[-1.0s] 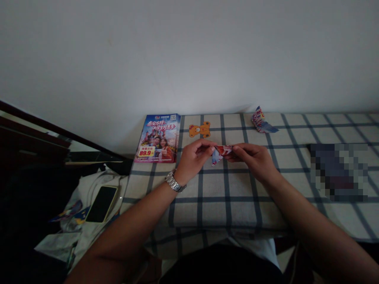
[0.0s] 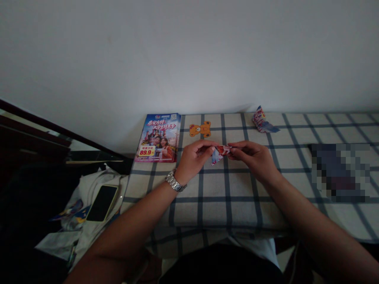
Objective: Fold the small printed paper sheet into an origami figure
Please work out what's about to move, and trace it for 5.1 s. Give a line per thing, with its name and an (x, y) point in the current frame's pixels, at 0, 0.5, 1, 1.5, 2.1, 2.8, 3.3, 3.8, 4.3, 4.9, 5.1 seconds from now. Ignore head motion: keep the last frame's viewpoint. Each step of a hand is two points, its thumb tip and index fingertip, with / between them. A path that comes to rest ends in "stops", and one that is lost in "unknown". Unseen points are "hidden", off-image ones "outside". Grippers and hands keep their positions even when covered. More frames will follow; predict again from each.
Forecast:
left hand: (216, 148)/(218, 145) (216, 149)/(219, 146) (217, 149)/(218, 145) (220, 152)/(219, 149) (220, 150)/(218, 151) (221, 155)/(218, 155) (223, 154)/(222, 153) (222, 152)/(222, 151) (221, 152)/(222, 149) (218, 150)/(220, 146) (221, 153)/(221, 150)
right hand: (232, 151)/(229, 146) (234, 148)/(229, 145) (228, 153)/(225, 150) (227, 153)/(229, 158) (226, 154)/(224, 155) (226, 153)/(224, 155) (226, 157)/(222, 159) (227, 155)/(226, 155) stops

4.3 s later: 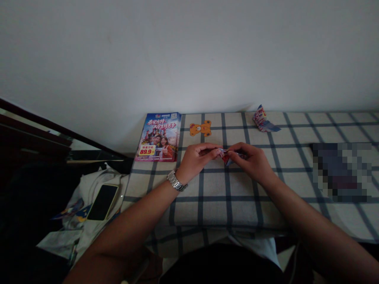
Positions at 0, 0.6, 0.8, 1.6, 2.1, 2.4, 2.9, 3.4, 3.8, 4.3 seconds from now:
left hand: (222, 152)/(223, 148) (219, 149)/(221, 146) (221, 152)/(221, 150) (223, 156)/(222, 157) (221, 154)/(221, 156) (221, 154)/(220, 155) (220, 153)/(219, 152) (222, 156)/(222, 155) stops

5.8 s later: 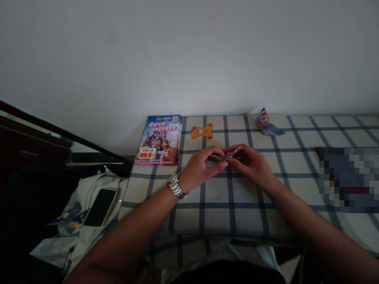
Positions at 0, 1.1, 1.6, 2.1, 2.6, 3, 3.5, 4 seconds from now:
small folded printed paper: (230, 155) (226, 156) (227, 157) (226, 155) (226, 155) (226, 156) (223, 155) (223, 153)
left hand: (228, 165)/(226, 159) (230, 165)/(225, 153) (228, 162)/(225, 150) (224, 157)/(223, 149) (222, 157)/(224, 149) (220, 157)/(227, 150) (219, 155)/(226, 152) (225, 161)/(225, 152)
right hand: (229, 161)/(227, 153) (228, 159)/(226, 152) (229, 158)/(227, 151) (233, 153)/(229, 149) (235, 152)/(229, 147) (237, 152)/(231, 150) (235, 155)/(229, 153) (233, 154)/(234, 146)

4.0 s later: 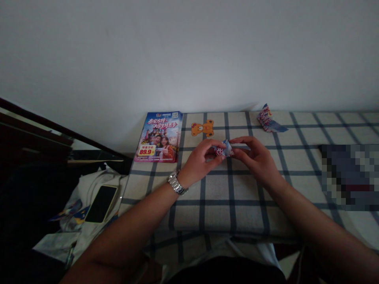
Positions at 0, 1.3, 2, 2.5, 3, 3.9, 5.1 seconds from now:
small folded printed paper: (223, 150) (228, 155) (227, 156) (227, 159) (227, 163) (225, 156) (225, 153)
left hand: (226, 158)/(225, 149) (224, 153)/(225, 151) (225, 153)/(223, 151) (225, 155)/(224, 156) (227, 157)/(225, 160) (225, 153)/(221, 153) (227, 160)/(224, 155)
right hand: (234, 151)/(235, 143) (230, 153)/(228, 152) (232, 152)/(227, 153) (231, 154)/(229, 157) (230, 155)/(230, 163) (230, 154)/(228, 159) (231, 154)/(230, 156)

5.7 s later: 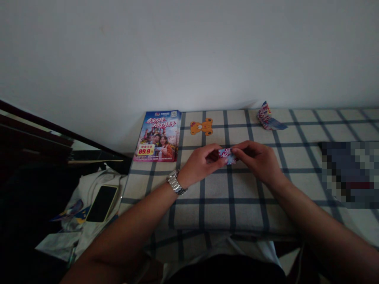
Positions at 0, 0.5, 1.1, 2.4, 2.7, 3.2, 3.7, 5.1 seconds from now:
left hand: (229, 162)/(224, 157) (226, 156)/(222, 154) (226, 156)/(222, 155) (223, 154)/(222, 153) (223, 156)/(223, 153) (223, 155)/(223, 155) (219, 147)/(214, 146) (214, 153)/(222, 152)
right hand: (232, 151)/(231, 152) (228, 155)/(227, 155) (227, 158)/(226, 157) (229, 155)/(228, 152) (229, 156)/(229, 154) (229, 156)/(229, 156) (235, 147)/(234, 146) (231, 160)/(226, 156)

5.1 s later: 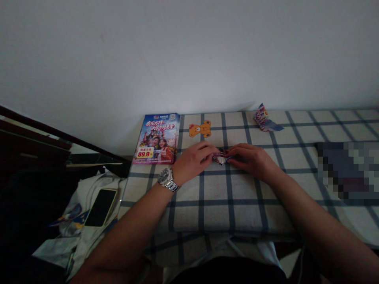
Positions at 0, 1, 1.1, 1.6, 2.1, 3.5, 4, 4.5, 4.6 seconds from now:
left hand: (213, 155)/(221, 153) (217, 159)/(218, 153) (218, 159)/(219, 153) (218, 159)/(217, 156) (219, 160)/(218, 156) (221, 153)/(220, 151) (218, 152)/(217, 147) (218, 148)/(221, 153) (220, 152)/(222, 152)
right hand: (230, 161)/(225, 158) (231, 157)/(231, 156) (232, 158)/(231, 156) (232, 159)/(233, 157) (227, 163)/(225, 158) (230, 151)/(230, 153) (226, 164)/(225, 150) (229, 157)/(225, 155) (230, 157)/(227, 156)

